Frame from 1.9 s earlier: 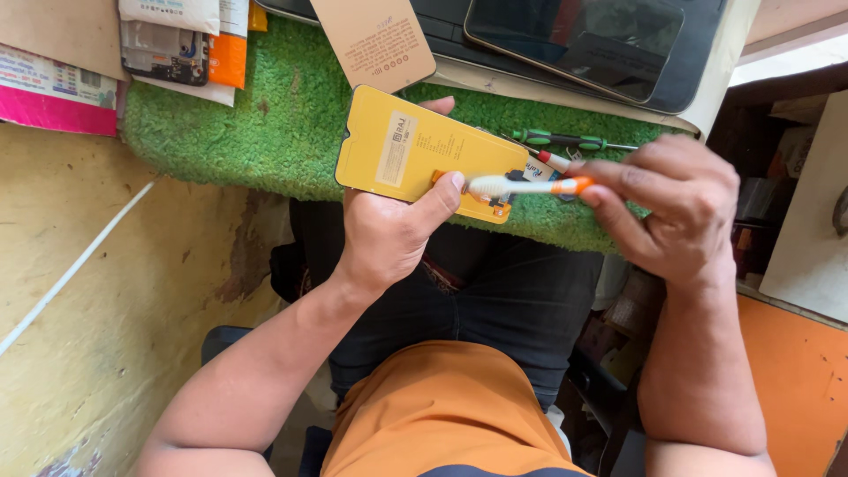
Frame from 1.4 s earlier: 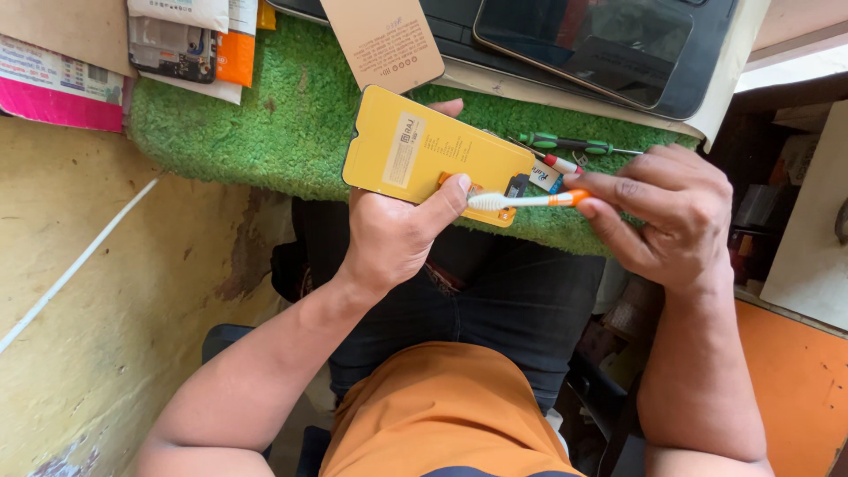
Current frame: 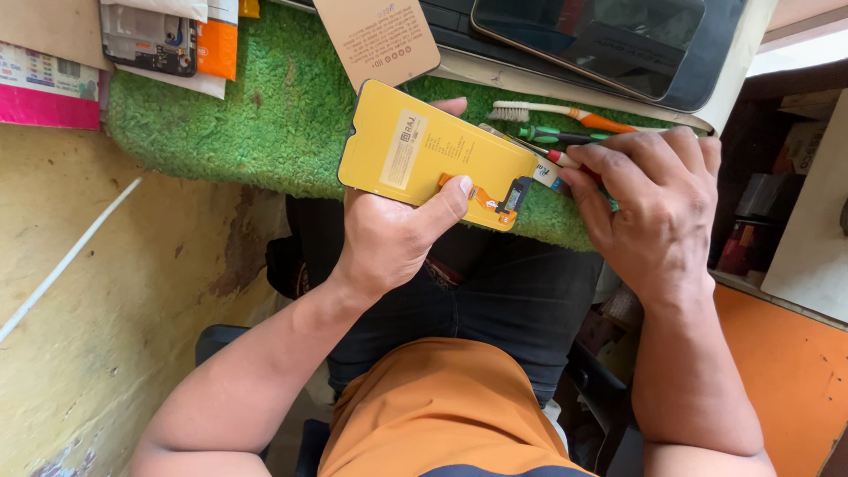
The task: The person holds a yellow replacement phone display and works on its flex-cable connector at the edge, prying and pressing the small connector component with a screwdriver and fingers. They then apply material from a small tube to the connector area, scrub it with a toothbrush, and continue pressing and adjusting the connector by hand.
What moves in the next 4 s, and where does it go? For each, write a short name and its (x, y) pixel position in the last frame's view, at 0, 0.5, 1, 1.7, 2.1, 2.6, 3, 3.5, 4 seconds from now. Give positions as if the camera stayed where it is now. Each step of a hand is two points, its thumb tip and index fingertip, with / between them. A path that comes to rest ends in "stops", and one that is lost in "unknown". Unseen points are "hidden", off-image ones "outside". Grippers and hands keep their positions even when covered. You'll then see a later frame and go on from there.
red and white screwdriver: (564, 160) (618, 171) (580, 189) (576, 201) (574, 204) (571, 211) stops
left hand: (465, 184)/(448, 116) (468, 184)/(456, 122) (471, 194)/(468, 120) (473, 190)/(459, 136) (467, 188)/(446, 133) stops
right hand: (563, 166)/(578, 151) (607, 181)/(631, 178) (634, 204)/(606, 176) (569, 208)/(646, 177) (565, 215)/(644, 183) (525, 205)/(639, 198) stops

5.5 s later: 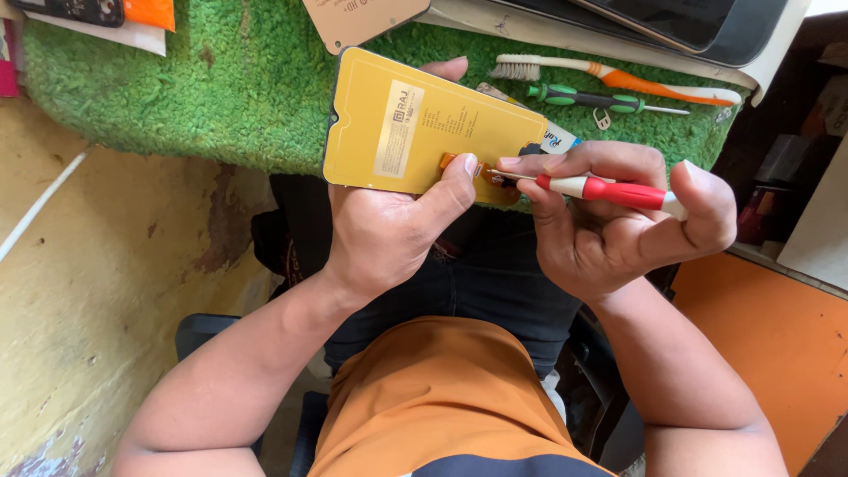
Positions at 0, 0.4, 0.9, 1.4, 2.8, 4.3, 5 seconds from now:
red and white screwdriver: (587, 188) (582, 187) (582, 179) (588, 173) (600, 165) (597, 162) (591, 120)
left hand: (469, 163)/(444, 95) (468, 161)/(442, 94) (466, 157)/(446, 91) (468, 153)/(443, 87) (468, 154)/(441, 89) (466, 156)/(443, 90) (465, 172)/(458, 109)
right hand: (536, 173)/(672, 171) (533, 174)/(660, 176) (530, 166)/(637, 152) (532, 164)/(650, 139) (542, 164)/(669, 141) (534, 161)/(672, 134) (595, 129)/(632, 105)

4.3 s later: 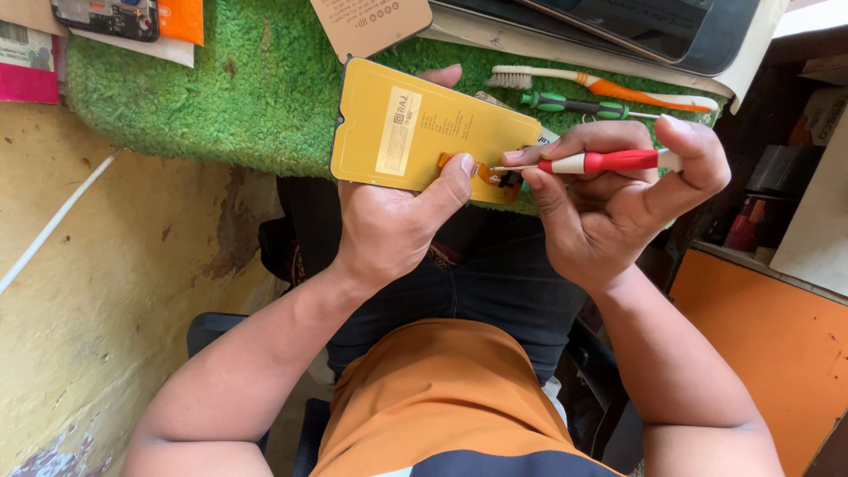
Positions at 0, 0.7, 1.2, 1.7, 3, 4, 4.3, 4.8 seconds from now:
yellow phone display: (435, 133) (435, 140) (414, 131) (408, 114) stops
red and white screwdriver: (586, 163) (581, 127) (571, 113) stops
small glue tube: (545, 136) (545, 136) (527, 132) (544, 168) (493, 215) stops
left hand: (465, 161)/(443, 100) (465, 176)/(458, 117) (447, 172)/(445, 102) (437, 156)/(436, 128) stops
right hand: (529, 166)/(653, 137) (586, 136)/(619, 112) (537, 159)/(545, 121) (552, 189)/(543, 141) (508, 240)/(481, 200) (499, 236)/(476, 191) stops

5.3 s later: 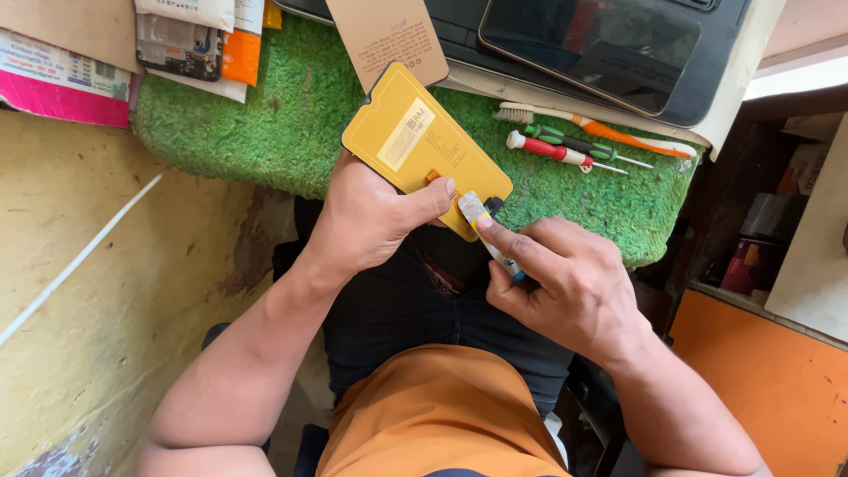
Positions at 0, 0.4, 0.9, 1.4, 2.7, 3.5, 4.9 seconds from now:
small glue tube: (492, 238) (488, 234) (487, 230) (494, 218) (507, 236) (498, 224) (547, 197)
right hand: (498, 263)/(479, 221) (493, 260)/(477, 218) (491, 254)/(476, 217) (500, 243)/(498, 186) (515, 257)/(489, 210) (506, 241)/(482, 195) (558, 211)/(545, 165)

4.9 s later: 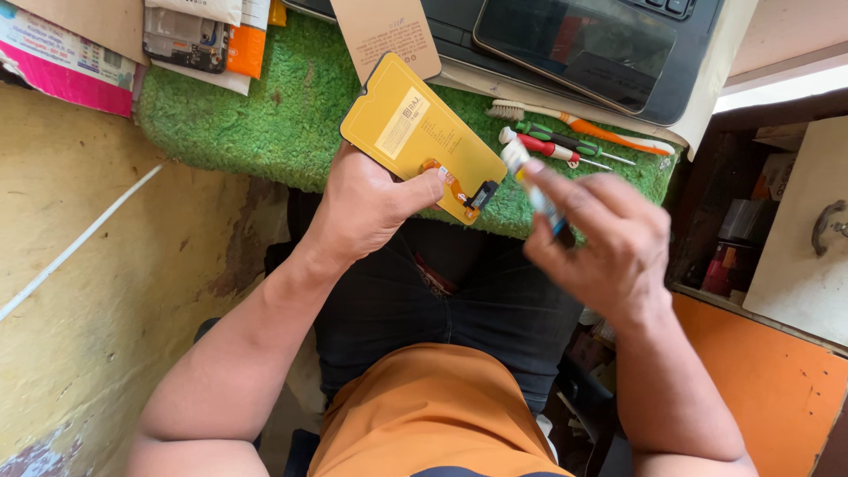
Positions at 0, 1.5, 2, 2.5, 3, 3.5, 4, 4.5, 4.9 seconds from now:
yellow phone display: (423, 139) (429, 139) (437, 138) (438, 139) (440, 139) (440, 138) (446, 141) stops
small glue tube: (537, 192) (530, 173) stops
green and black screwdriver: (572, 143) (568, 145) (596, 138) (573, 139) stops
metal SIM ejector pin: (572, 163) hidden hidden hidden (528, 192) (477, 194) (491, 182) (487, 196) (486, 200)
left hand: (442, 174)/(442, 146) (448, 174)/(449, 144) (454, 170)/(443, 128) (456, 171)/(445, 133) (458, 171)/(435, 125) (457, 171)/(437, 127) (463, 175)/(437, 137) (466, 176)/(435, 125) (468, 177)/(436, 125)
right hand: (546, 208)/(534, 162) (582, 152)/(581, 132) (589, 137)/(602, 126) (574, 162)/(584, 156) (540, 194)/(561, 185) (489, 208)/(492, 193) (501, 191)/(508, 186) (499, 201)/(510, 200) (494, 200)/(508, 203)

